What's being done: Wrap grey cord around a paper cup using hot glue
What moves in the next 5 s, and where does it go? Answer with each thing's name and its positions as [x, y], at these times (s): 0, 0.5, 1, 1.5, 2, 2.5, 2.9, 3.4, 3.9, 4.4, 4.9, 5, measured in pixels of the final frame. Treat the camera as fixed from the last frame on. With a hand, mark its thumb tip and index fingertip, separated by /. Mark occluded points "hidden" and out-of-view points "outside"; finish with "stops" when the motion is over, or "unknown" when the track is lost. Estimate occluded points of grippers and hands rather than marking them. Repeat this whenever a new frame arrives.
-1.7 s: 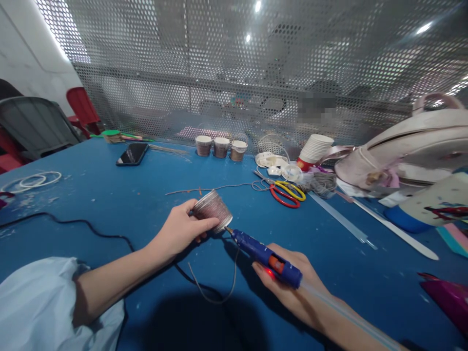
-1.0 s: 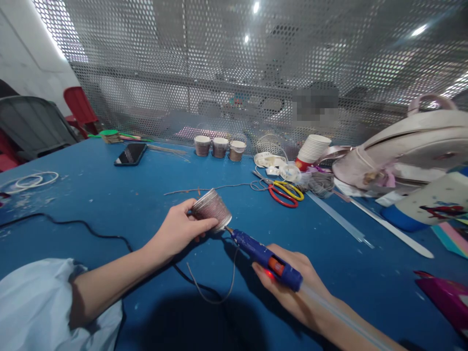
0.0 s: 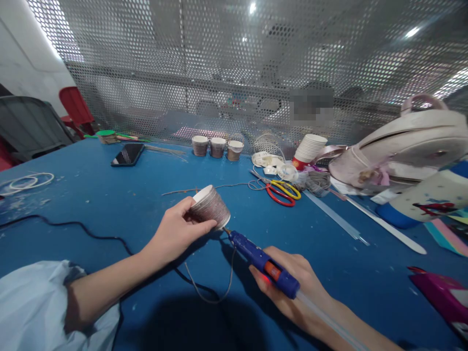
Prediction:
blue hot glue gun: [263, 263] [265, 262] [266, 264] [271, 257] [270, 263] [277, 248] [272, 258] [279, 254] [278, 248] [277, 256] [282, 250] [281, 254]
right hand: [256, 270]/[260, 275] [257, 271]/[262, 278] [257, 267]/[265, 276] [260, 260]/[273, 278] [258, 266]/[269, 280] [263, 255]/[281, 275] [258, 263]/[273, 281] [265, 258]/[284, 278] [265, 256]/[279, 275] [263, 259]/[282, 278] stops

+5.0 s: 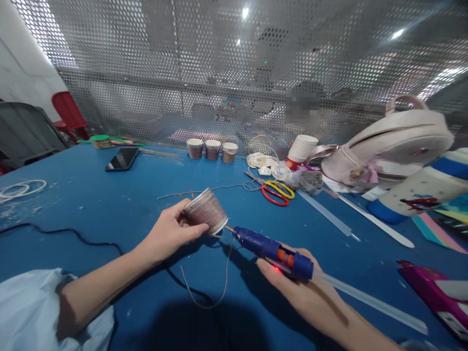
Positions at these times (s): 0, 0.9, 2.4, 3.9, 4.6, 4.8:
cord-wrapped paper cup: [207, 212] [206, 212] [205, 213] [210, 221] stops
blue hot glue gun: [273, 253] [275, 246] [266, 218] stops
grey cord: [215, 306] [216, 305] [221, 294] [225, 283] [228, 281] [229, 282]
left hand: [209, 225]/[204, 214] [208, 225]/[203, 215] [211, 226]/[200, 221] [214, 235]/[205, 230] stops
right hand: [259, 258]/[276, 276] [259, 252]/[280, 279] [222, 238]/[222, 244] [233, 237]/[230, 242] stops

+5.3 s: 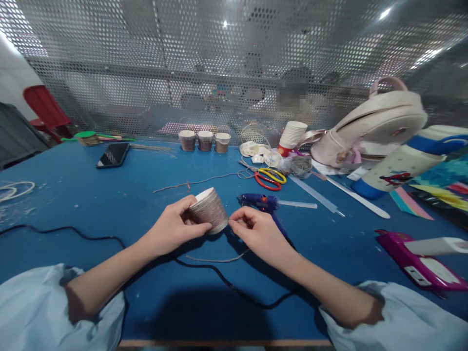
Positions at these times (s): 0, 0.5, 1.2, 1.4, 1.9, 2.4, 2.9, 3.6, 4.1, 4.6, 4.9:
cord-wrapped paper cup: [209, 211] [207, 214] [201, 202] [202, 203] [199, 202] [203, 202] stops
blue hot glue gun: [260, 202] [260, 202] [260, 202] [260, 202] [260, 203] [253, 234] [253, 235] [250, 243] [250, 244] stops
left hand: [211, 225]/[199, 220] [208, 216]/[196, 220] [196, 213]/[197, 208] [195, 214]/[195, 212] [203, 209]/[195, 208] [208, 209]/[201, 209] stops
right hand: [232, 223]/[231, 228] [227, 228]/[227, 225] [246, 252]/[242, 247] [277, 237]/[283, 243] [253, 211]/[254, 216] [245, 240]/[253, 246] [245, 242]/[251, 247] [247, 248]/[248, 250] [252, 252]/[248, 250] [252, 254]/[247, 251] [253, 256]/[247, 251]

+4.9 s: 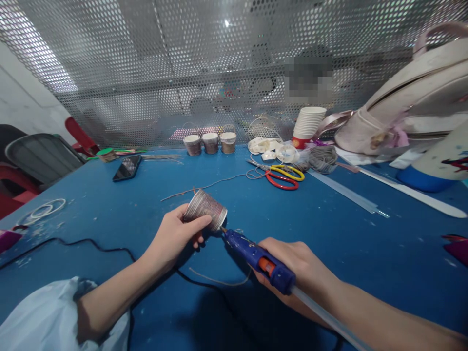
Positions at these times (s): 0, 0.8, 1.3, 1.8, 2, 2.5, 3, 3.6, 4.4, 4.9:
blue hot glue gun: [259, 260] [263, 257] [260, 262] [262, 257] [260, 259] [261, 259] [258, 266] [262, 264] [278, 235] [275, 239]
left hand: [212, 216]/[204, 219] [213, 217]/[205, 219] [213, 217]/[207, 219] [212, 217]/[206, 219] [212, 217]/[206, 219] [214, 217]/[206, 220] [213, 219]/[205, 223] [212, 219]/[206, 223] [213, 221]/[209, 227] [212, 223]/[211, 228]
right hand: [265, 270]/[258, 264] [263, 262]/[259, 262] [265, 268]/[261, 266] [262, 264]/[258, 261] [262, 264]/[259, 264] [264, 265]/[261, 266] [262, 270]/[261, 270] [263, 269]/[264, 269] [265, 244]/[282, 267] [264, 247]/[289, 273]

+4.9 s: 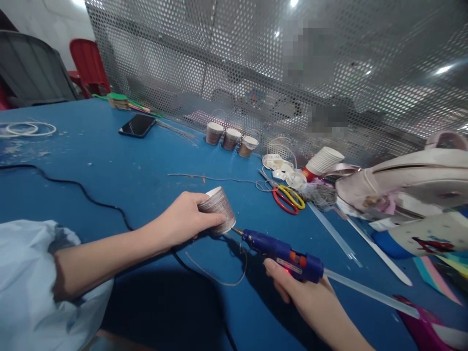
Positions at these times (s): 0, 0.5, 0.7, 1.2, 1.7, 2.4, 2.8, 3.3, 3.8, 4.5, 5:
cord-wrapped paper cup: [219, 210] [219, 210] [219, 210] [220, 209] [219, 208] [220, 210] [221, 210] [222, 210] [224, 201] [226, 202] [226, 206]
blue hot glue gun: [283, 254] [283, 258] [282, 262] [281, 264] [276, 269] [289, 265] [288, 264] [288, 261] [273, 271] [265, 270] [289, 259]
left hand: [224, 217]/[219, 221] [223, 220]/[218, 223] [223, 220]/[219, 223] [223, 219]/[220, 222] [223, 219]/[219, 223] [227, 217]/[219, 220] [225, 217]/[217, 220] [226, 218]/[217, 219] [228, 215]/[222, 209] [228, 218]/[209, 225] [229, 220]/[217, 222]
right hand: [266, 257]/[280, 288] [264, 261]/[273, 280] [262, 264]/[275, 282] [261, 263]/[272, 281] [258, 266]/[273, 288] [268, 261]/[286, 284] [268, 263]/[284, 283] [270, 261]/[282, 278] [265, 272]/[268, 281] [266, 273]/[264, 278] [276, 258]/[286, 276]

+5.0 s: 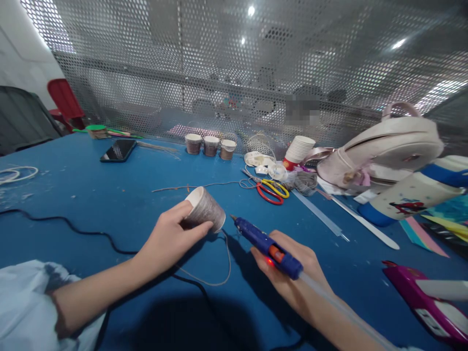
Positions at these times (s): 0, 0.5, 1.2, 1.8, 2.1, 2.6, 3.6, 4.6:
blue hot glue gun: [268, 247] [273, 234] [273, 234] [278, 233] [275, 238] [273, 240] [274, 245] [265, 215]
left hand: [209, 222]/[199, 226] [209, 213]/[200, 222] [211, 212]/[202, 221] [211, 215]/[200, 221] [210, 216]/[200, 221] [209, 219]/[200, 220] [209, 219]/[199, 220] [202, 213]/[195, 216]
right hand: [256, 248]/[269, 263] [259, 238]/[264, 263] [257, 238]/[264, 264] [260, 237]/[268, 262] [258, 243]/[266, 266] [258, 245]/[259, 266] [257, 251]/[264, 266] [270, 229]/[277, 236]

